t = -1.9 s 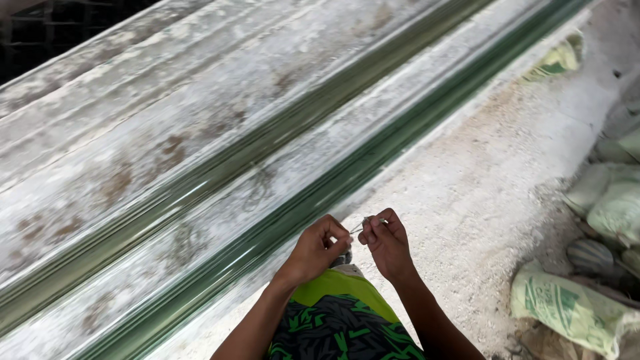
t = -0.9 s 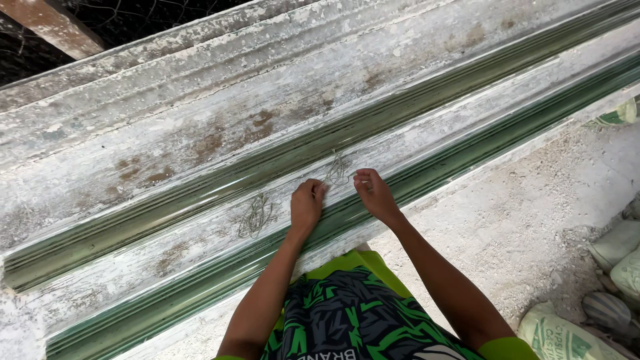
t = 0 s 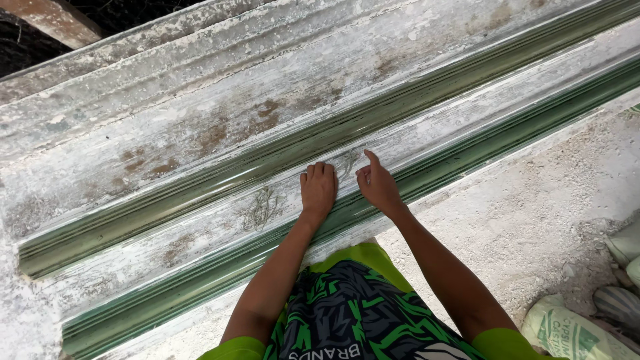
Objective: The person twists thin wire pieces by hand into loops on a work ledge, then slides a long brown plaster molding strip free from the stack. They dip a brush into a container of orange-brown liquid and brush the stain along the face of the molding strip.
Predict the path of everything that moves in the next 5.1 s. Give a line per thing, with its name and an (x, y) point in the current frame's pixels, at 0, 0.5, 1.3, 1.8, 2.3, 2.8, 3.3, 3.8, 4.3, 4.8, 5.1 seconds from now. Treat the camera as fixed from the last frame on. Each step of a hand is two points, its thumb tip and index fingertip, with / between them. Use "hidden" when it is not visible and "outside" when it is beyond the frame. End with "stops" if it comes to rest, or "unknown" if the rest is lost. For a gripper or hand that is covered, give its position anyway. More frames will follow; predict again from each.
bundle of thin wire loops: (349, 163) (337, 172) (312, 209) (317, 202) (314, 203) (311, 204) (319, 195) (317, 206) (316, 212) (325, 205) (332, 203)
left hand: (336, 172)/(332, 167) (332, 174)/(330, 168) (282, 207)/(280, 200) (255, 212)/(250, 211) (242, 220)/(239, 220) (256, 210)/(244, 204) (259, 212)/(259, 207) (305, 212)/(293, 191) (305, 207)/(299, 193) (317, 205)/(317, 187) (325, 201)/(326, 187)
right hand: (353, 169)/(361, 143) (336, 178)/(332, 157) (315, 210)/(320, 209) (319, 203)/(324, 204) (319, 205)/(323, 206) (314, 205)/(319, 204) (320, 195)/(325, 196) (317, 199)/(318, 192) (323, 216)/(317, 214) (327, 226)/(320, 209) (336, 222)/(335, 221)

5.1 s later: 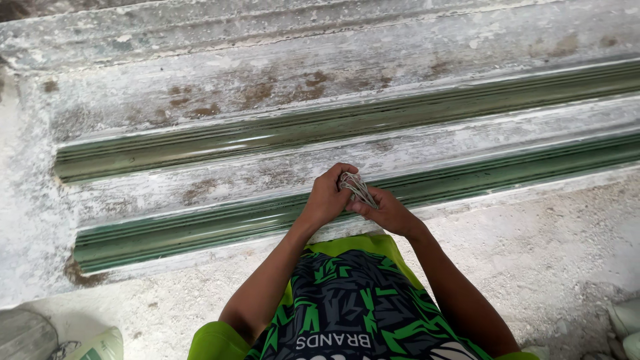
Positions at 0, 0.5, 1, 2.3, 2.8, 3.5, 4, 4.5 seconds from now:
bundle of thin wire loops: (357, 188) (375, 180) (442, 122) outside hidden hidden hidden hidden
left hand: (351, 184)/(355, 171) (367, 183)/(377, 164) (438, 116)/(441, 99) outside (371, 134)/(371, 126) (321, 183)/(317, 172) (192, 206)/(177, 199) (254, 155)/(206, 146)
right hand: (356, 208)/(354, 208) (391, 189)/(387, 203) (460, 130)/(446, 142) outside (446, 113)/(435, 114) (418, 157)/(414, 156) (396, 187)/(398, 182) (371, 131)/(425, 115)

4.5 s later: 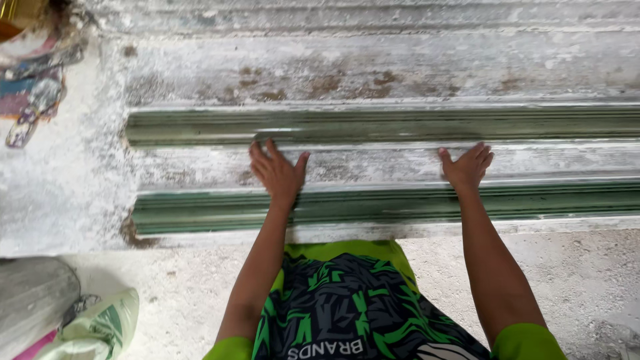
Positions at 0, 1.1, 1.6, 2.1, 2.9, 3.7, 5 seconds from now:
long olive-green molding strip: (390, 126) (406, 92) (444, 74) stops
long dark green molding strip: (390, 205) (390, 205) (390, 205) (404, 206) (407, 187) (431, 135) (419, 127)
left hand: (311, 146)/(265, 130) (312, 107)/(263, 102) (318, 200)/(301, 179) (304, 230)/(267, 224) (304, 210)/(267, 204) (302, 154)/(262, 144) (311, 144)/(272, 137)
right hand: (432, 139)/(491, 131) (440, 98)/(502, 83) (465, 181)/(508, 169) (461, 222)/(525, 217) (462, 203)/(531, 197) (463, 151)/(516, 144) (479, 143)/(517, 131)

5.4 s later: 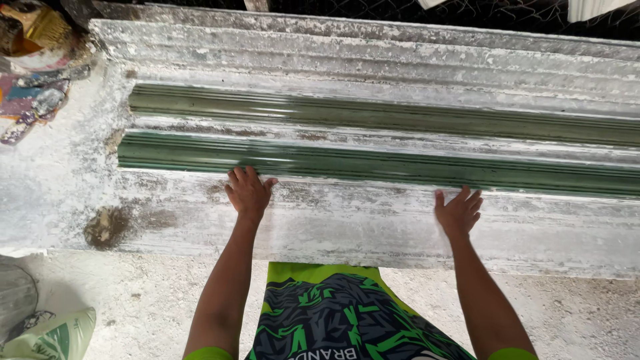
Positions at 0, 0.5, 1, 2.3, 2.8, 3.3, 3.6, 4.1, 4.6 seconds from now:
long dark green molding strip: (380, 166) (419, 179) stops
long brown molding strip: hidden (428, 40) (428, 40) (427, 59) (427, 68) (436, 66) (437, 61) (437, 63) (446, 72)
left hand: (279, 172)/(246, 165) (319, 90)/(309, 78) (380, 49)/(389, 1) (393, 44)/(368, 40) (400, 26)/(376, 23) (398, 23)/(374, 17) (394, 21)/(367, 15) (386, 25)/(364, 17) (381, 42)/(357, 35)
right hand: (434, 181)/(470, 173) (414, 159)/(418, 164) (447, 126)/(454, 114) (496, 82)/(517, 62) (541, 44)/(572, 30) (555, 49)/(565, 46) (557, 43)/(570, 42) (576, 46)/(585, 42) (612, 70)/(624, 66)

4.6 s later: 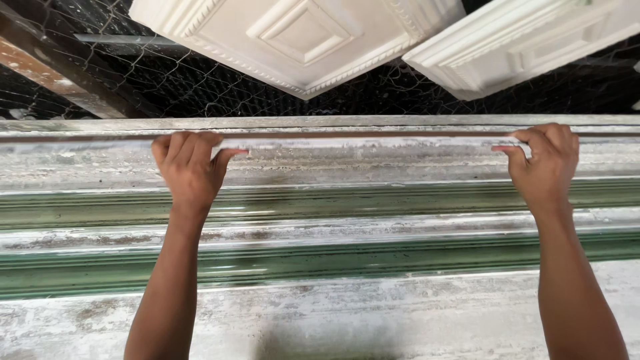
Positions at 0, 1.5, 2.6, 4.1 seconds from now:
long brown molding strip: (360, 138) (357, 288) (350, 291) (310, 296)
left hand: (247, 147)/(219, 142) (224, 351)/(204, 342) outside/(239, 347) outside/(237, 355)
right hand: (506, 146)/(515, 143) (434, 336)/(437, 328) (430, 356)/(435, 351) (416, 338)/(473, 337)

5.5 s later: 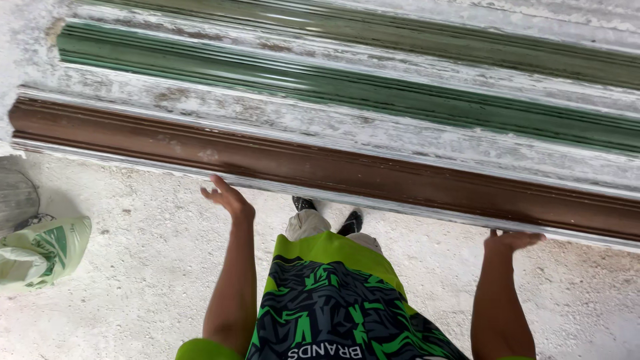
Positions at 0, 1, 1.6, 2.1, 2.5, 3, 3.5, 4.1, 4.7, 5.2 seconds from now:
long brown molding strip: (345, 174) (363, 174) (342, 171) (158, 132) stops
left hand: (210, 164)/(195, 183) (185, 166)/(182, 170) (177, 150)/(163, 163) (158, 200)/(153, 197) (74, 220)/(89, 212) outside outside outside outside outside
right hand: (576, 235)/(550, 207) (553, 230)/(543, 228) (551, 214)/(571, 222) (278, 169)/(288, 147) (160, 171)/(164, 167) outside/(5, 127) outside outside outside outside/(6, 34)

